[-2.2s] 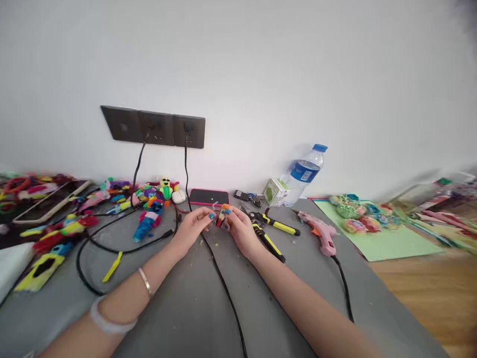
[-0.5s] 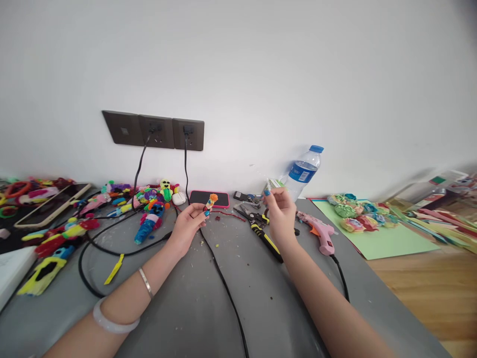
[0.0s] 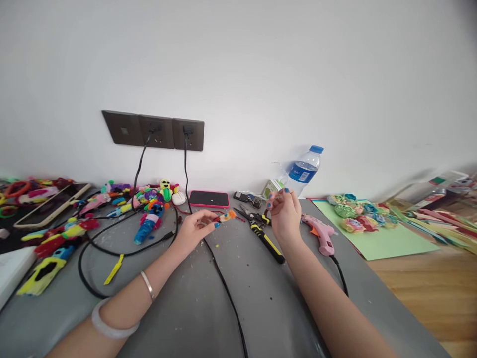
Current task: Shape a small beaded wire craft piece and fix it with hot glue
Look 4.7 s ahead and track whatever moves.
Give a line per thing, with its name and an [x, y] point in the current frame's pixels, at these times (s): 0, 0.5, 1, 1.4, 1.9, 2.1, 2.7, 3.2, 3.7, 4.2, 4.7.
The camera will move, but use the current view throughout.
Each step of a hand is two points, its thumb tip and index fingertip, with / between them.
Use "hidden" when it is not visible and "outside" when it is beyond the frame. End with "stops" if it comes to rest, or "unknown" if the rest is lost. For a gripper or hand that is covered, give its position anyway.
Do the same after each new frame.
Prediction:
small orange and dark red pipe-cleaner figure: [225, 217] [223, 234] stops
pale blue fuzzy craft wire: [279, 194] [260, 202] [245, 211] [248, 211] [252, 210] [252, 210] [262, 204] [262, 205] [256, 205] [235, 209] [228, 214]
left hand: [217, 224]/[217, 219] [219, 226]/[219, 215] [217, 224]/[219, 225] [214, 221]/[214, 223] [212, 221]/[216, 214] [215, 222]/[218, 221] [208, 214]/[208, 216] [208, 216]/[207, 220] [203, 210]/[207, 208] [217, 222]/[220, 220] [216, 220]/[217, 225]
right hand: [283, 187]/[282, 195] [269, 188]/[268, 199] [253, 195]/[253, 205] [256, 194]/[256, 204] [260, 193]/[260, 202] [259, 194]/[259, 203] [268, 191]/[269, 200] [268, 190]/[269, 199] [264, 191]/[265, 201] [237, 208]/[237, 210] [232, 212]/[230, 214]

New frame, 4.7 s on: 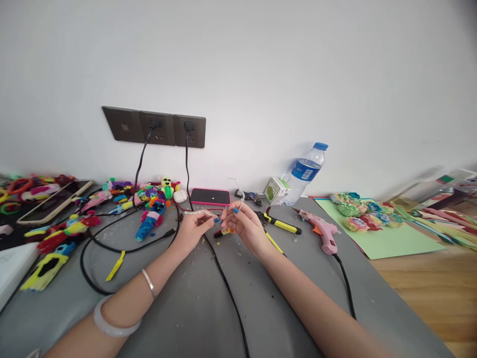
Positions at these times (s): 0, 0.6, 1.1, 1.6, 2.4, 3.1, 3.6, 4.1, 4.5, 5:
pale blue fuzzy craft wire: [230, 212] [249, 210] [250, 221] [231, 243] [234, 228] [277, 203] [272, 204] [263, 207] [258, 208] [259, 208]
left hand: [218, 218]/[219, 222] [207, 210]/[202, 217] [202, 206]/[203, 208] [215, 217]/[219, 212] [211, 211]/[207, 216] [198, 201]/[198, 204] [201, 206]/[201, 211] [201, 205]/[203, 208] [209, 210]/[202, 212] [208, 208]/[205, 210]
right hand: [234, 209]/[232, 211] [252, 197]/[250, 203] [247, 202]/[253, 214] [226, 215]/[224, 230] [232, 208]/[231, 219] [285, 188]/[285, 196] [277, 189]/[276, 196] [269, 190]/[266, 197] [264, 190]/[261, 199] [263, 191]/[259, 199]

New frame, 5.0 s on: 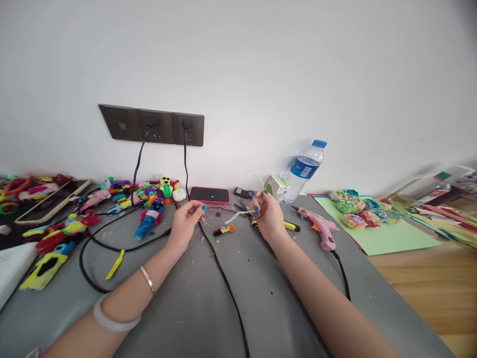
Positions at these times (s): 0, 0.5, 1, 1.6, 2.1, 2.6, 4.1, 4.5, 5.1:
left hand: [206, 206]/[204, 209] [211, 210]/[209, 208] [210, 207]/[205, 209] [211, 210]/[204, 211] [209, 208]/[204, 215] [206, 206]/[203, 205] [209, 206]/[203, 215] [203, 201]/[202, 215] [202, 201]/[199, 218]

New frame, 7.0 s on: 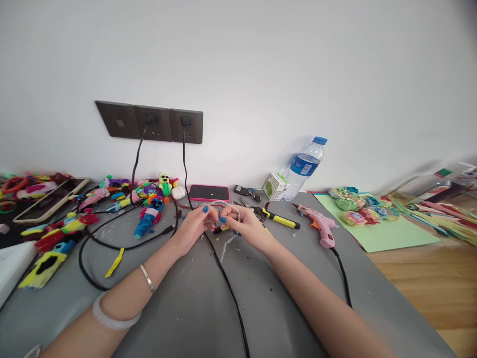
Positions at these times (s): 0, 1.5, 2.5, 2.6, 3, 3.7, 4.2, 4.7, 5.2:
pale blue fuzzy craft wire: [233, 227] [242, 215] [235, 230] [236, 230] [237, 230] [239, 227] [240, 222] [266, 199] [265, 196]
left hand: [209, 207]/[216, 222] [216, 214]/[213, 206] [220, 219]/[219, 215] [222, 223]/[224, 217] [221, 224]/[223, 225] [216, 214]/[215, 217] [211, 210]/[211, 208] [197, 205]/[197, 195] [201, 209]/[202, 192]
right hand: [220, 217]/[222, 222] [231, 207]/[231, 211] [221, 215]/[227, 217] [220, 218]/[226, 219] [221, 223]/[227, 223] [222, 216]/[229, 219] [234, 199]/[234, 210] [271, 183]/[269, 191] [269, 183]/[261, 191]

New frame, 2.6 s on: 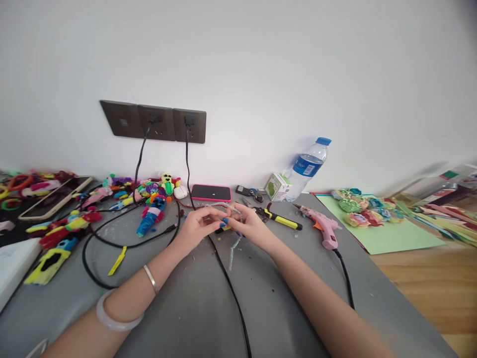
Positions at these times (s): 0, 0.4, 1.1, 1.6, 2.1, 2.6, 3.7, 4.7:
pale blue fuzzy craft wire: [238, 230] [240, 230] [241, 227] [243, 222] [268, 199] [268, 196] [239, 214] [233, 203]
left hand: [224, 222]/[226, 217] [223, 223]/[225, 224] [218, 214]/[217, 216] [213, 209]/[213, 208] [199, 205]/[200, 195] [204, 209]/[204, 192] [224, 226]/[228, 215] [215, 212]/[217, 211]
right hand: [223, 218]/[228, 219] [223, 223]/[229, 223] [225, 215]/[231, 218] [237, 199]/[236, 210] [274, 183]/[271, 191] [272, 183]/[264, 191] [242, 197]/[239, 210] [235, 201]/[237, 196]

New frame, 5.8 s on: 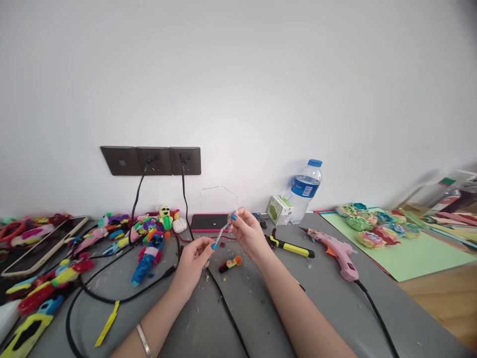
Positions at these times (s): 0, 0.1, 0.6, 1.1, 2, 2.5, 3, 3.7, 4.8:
left hand: [217, 243]/[215, 248] [219, 246]/[218, 250] [216, 250]/[219, 255] [212, 237]/[211, 240] [208, 236]/[205, 241] [223, 247]/[220, 252] [208, 236]/[207, 238] [219, 244]/[218, 245] [225, 260]/[219, 264]
right hand: [233, 215]/[236, 218] [232, 215]/[235, 218] [230, 214]/[232, 219] [234, 213]/[236, 217] [231, 215]/[232, 219] [231, 214]/[231, 217] [229, 215]/[230, 219] [234, 212]/[236, 219] [221, 222]/[223, 225]

